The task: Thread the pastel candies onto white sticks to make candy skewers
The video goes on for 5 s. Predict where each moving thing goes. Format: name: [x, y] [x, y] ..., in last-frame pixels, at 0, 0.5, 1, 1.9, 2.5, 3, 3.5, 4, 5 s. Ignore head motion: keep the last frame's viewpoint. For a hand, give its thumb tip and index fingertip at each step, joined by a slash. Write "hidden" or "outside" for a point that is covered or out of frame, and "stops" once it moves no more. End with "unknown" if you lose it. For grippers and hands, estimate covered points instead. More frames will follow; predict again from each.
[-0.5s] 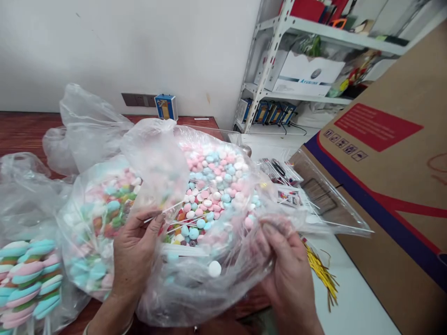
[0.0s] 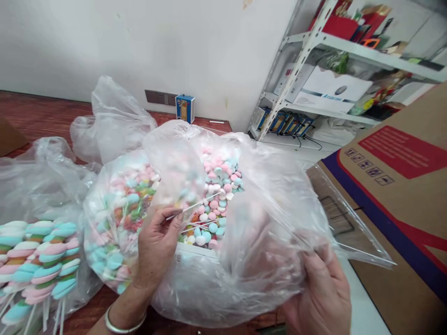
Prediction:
large translucent plastic candy bag: [210, 223] [199, 223] [200, 226] [203, 230] [206, 230] [190, 224] [196, 223] stops
white skewer stick: [194, 206] [195, 224] [177, 219] [235, 231] [253, 244] [241, 262] [221, 280] [206, 266] [227, 260]
left hand: [182, 216]/[180, 212] [191, 230]/[196, 227] [161, 230]/[166, 226] [191, 253]/[196, 250] [210, 279]/[216, 231] [104, 272]/[102, 265] [190, 261]/[200, 253] [182, 269]/[188, 269] [205, 271]/[206, 261]

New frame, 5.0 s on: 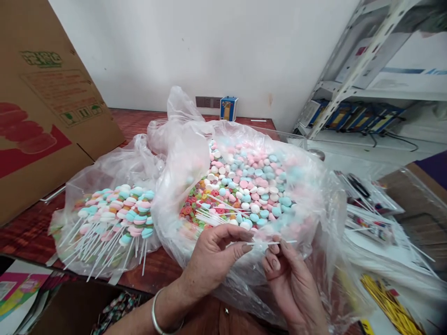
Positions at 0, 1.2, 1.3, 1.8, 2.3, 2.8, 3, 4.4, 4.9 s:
white skewer stick: [272, 243] [278, 207] [273, 209] [266, 222] [270, 224] [243, 220] [243, 221] [232, 216] [222, 219]
pink macaron candy: hidden [249, 213] [250, 220] [251, 217] [249, 217] [233, 200] [233, 201] [226, 211] [214, 214]
white macaron candy: hidden [262, 210] [257, 215] [252, 221] [249, 220] hidden hidden hidden [212, 213]
left hand: [252, 245]/[252, 238] [251, 209]/[249, 210] [254, 215]/[250, 215] [253, 214]/[249, 210] [252, 218]/[251, 207] [238, 200]/[233, 194] [238, 203]/[233, 194] [198, 196]/[205, 196] [197, 194]/[205, 192]
right hand: [283, 240]/[277, 241] [267, 208]/[259, 209] [264, 211]/[256, 210] [248, 223]/[248, 220] [250, 222]/[248, 214] [250, 234]/[240, 227] [249, 235]/[240, 228] [239, 219]/[237, 226] [224, 222]/[220, 224]

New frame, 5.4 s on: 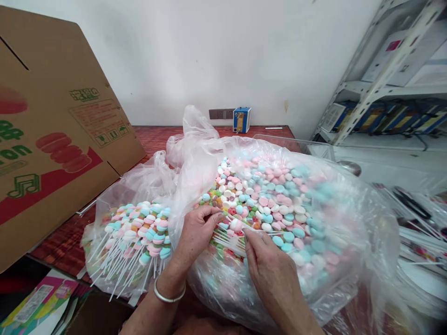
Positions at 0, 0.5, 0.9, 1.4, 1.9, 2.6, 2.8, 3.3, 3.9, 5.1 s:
white skewer stick: [244, 231] [244, 231] [245, 229] [253, 232] [260, 244] [272, 216] [283, 220] [279, 227] [283, 233] [273, 251]
pink macaron candy: [237, 226] [237, 225] [239, 223] [246, 226] [256, 237] [271, 208] [276, 208] [276, 218] [278, 222] [270, 245]
white macaron candy: [235, 224] [235, 223] [237, 221] [244, 223] [254, 234] [264, 225] [267, 222] [274, 215] [276, 219] [268, 240]
green gummy ring: hidden hidden hidden [238, 214] [251, 229] [261, 220] [264, 218] [271, 212] [274, 215] [266, 236]
left hand: [222, 214]/[224, 217] [214, 208]/[220, 207] [216, 205]/[220, 206] [236, 216]/[240, 212] [249, 222]/[242, 212] [259, 216]/[263, 216] [257, 218]/[263, 221] [266, 227]/[264, 223] [275, 236]/[269, 227] [260, 230]/[263, 219]
right hand: [249, 241]/[242, 233] [245, 239]/[239, 248] [249, 240]/[240, 237] [259, 245]/[249, 237] [264, 250]/[251, 244] [272, 215]/[272, 224] [276, 218]/[270, 219] [271, 226]/[264, 223] [271, 230]/[268, 233] [270, 252]/[264, 268]

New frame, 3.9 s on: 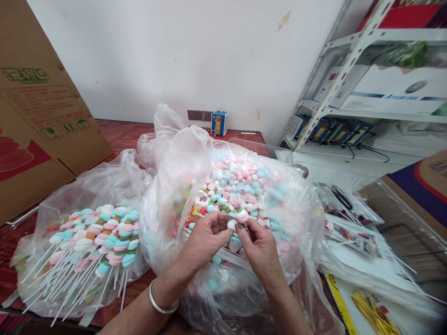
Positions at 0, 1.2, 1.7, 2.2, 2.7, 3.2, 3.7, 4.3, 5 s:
white skewer stick: [246, 227] [237, 244] [236, 237] [225, 248] [220, 248] [242, 229] [238, 233] [246, 229] [240, 248]
pink macaron candy: [242, 218] [234, 239] [234, 231] [221, 240] [218, 242] [237, 221] [233, 227] [241, 224] [234, 244]
white macaron candy: [241, 215] [233, 235] [233, 226] [220, 236] [217, 238] [235, 219] [231, 226] [239, 222] [231, 242]
green gummy ring: [240, 211] [232, 231] [232, 223] [220, 230] [216, 234] [234, 215] [228, 223] [236, 220] [228, 240]
white macaron candy: [232, 224] [228, 221] [231, 219] [218, 225] [215, 232] [232, 211] [225, 221] [234, 217] [225, 237]
blue macaron candy: hidden [227, 217] [230, 215] [217, 221] [224, 214] [230, 209] [223, 219] [231, 215] [221, 236]
left hand: [238, 231]/[235, 222] [227, 226]/[230, 215] [226, 219]/[227, 212] [216, 206]/[224, 218] [215, 215]/[225, 234] [190, 202]/[201, 197] [192, 220]/[195, 221] [212, 218]/[217, 218] [209, 226]/[211, 231]
right hand: [236, 225]/[234, 229] [233, 245]/[228, 261] [231, 235]/[225, 243] [230, 257]/[224, 259] [223, 250]/[214, 255] [244, 232]/[238, 237] [240, 236]/[238, 242] [249, 236]/[247, 242] [243, 245]/[246, 260]

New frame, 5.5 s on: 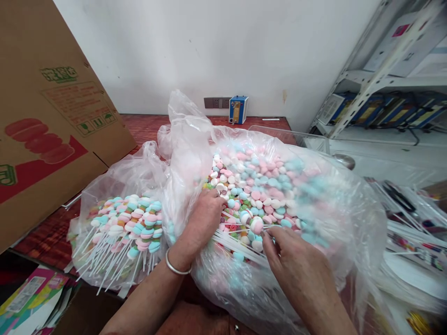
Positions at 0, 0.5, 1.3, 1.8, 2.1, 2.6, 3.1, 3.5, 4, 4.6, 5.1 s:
white skewer stick: [264, 232] [257, 231] [234, 228] [231, 219] [226, 211] [230, 215] [228, 216] [238, 236] [274, 231] [275, 203] [283, 218]
pink macaron candy: [257, 225] [251, 226] [228, 224] [225, 215] [221, 209] [225, 212] [222, 212] [234, 229] [272, 226] [272, 194] [280, 201]
white macaron candy: [254, 223] [248, 224] [225, 222] [223, 213] [218, 208] [222, 210] [220, 211] [232, 225] [271, 221] hidden hidden
green gummy ring: [250, 221] [244, 221] [221, 221] [219, 212] [216, 207] [218, 208] [216, 209] [230, 219] [270, 216] [275, 204] [279, 195]
white macaron candy: [247, 219] [241, 219] [218, 218] [217, 209] [213, 206] [216, 207] [213, 207] [227, 215] [268, 210] hidden hidden
blue macaron candy: [244, 217] [239, 217] [214, 217] [214, 208] [211, 204] [213, 206] [210, 206] [226, 211] [268, 206] [273, 194] [278, 184]
green gummy ring: hidden hidden hidden hidden hidden hidden [203, 203] [224, 200] [265, 199] hidden hidden
left hand: [224, 203]/[226, 208] [196, 201]/[201, 204] [202, 212]/[207, 210] [191, 206]/[194, 203] [190, 207]/[194, 204] [197, 207]/[200, 204] [199, 206]/[204, 203] [223, 195]/[223, 189] [255, 196]/[265, 196] [249, 196]/[254, 195] [266, 205]/[268, 200]
right hand: [266, 232]/[270, 245] [260, 231]/[264, 244] [235, 228]/[238, 240] [234, 220]/[237, 231] [233, 214]/[233, 221] [230, 212]/[237, 225] [228, 215]/[233, 229] [241, 241]/[230, 235] [273, 234]/[261, 238] [271, 202]/[267, 200] [269, 212]/[269, 214]

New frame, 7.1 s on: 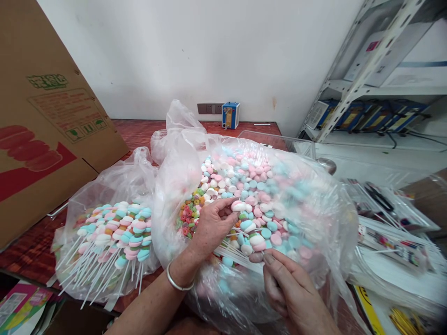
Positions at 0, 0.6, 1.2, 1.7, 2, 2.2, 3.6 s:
white skewer stick: [263, 253] [258, 253] [243, 254] [247, 255] hidden hidden hidden
pink macaron candy: [258, 247] [255, 245] [243, 245] [244, 249] [225, 265] [203, 278] hidden
white macaron candy: [257, 241] [254, 239] [242, 239] [242, 244] [224, 260] [202, 273] hidden
green gummy ring: [254, 234] [252, 233] [240, 234] [241, 238] hidden hidden hidden
white macaron candy: [250, 229] [249, 227] [239, 229] [239, 233] [223, 247] [202, 258] hidden
blue macaron candy: [248, 225] [248, 223] [238, 224] [238, 228] [221, 242] [201, 251] hidden
green gummy ring: [244, 218] [246, 217] [235, 218] [236, 223] hidden hidden hidden
pink and white macaron candy: [238, 206] [243, 209] [234, 209] [234, 214] [216, 226] [192, 233] hidden
left hand: [240, 212]/[240, 200] [241, 215]/[248, 206] [233, 197]/[237, 196] [226, 208]/[230, 196] [207, 227]/[221, 199] [162, 241]/[179, 202] [222, 208]/[228, 208]
right hand: [263, 250]/[251, 260] [256, 248]/[247, 257] [240, 257]/[236, 254] [242, 263]/[237, 257] unknown

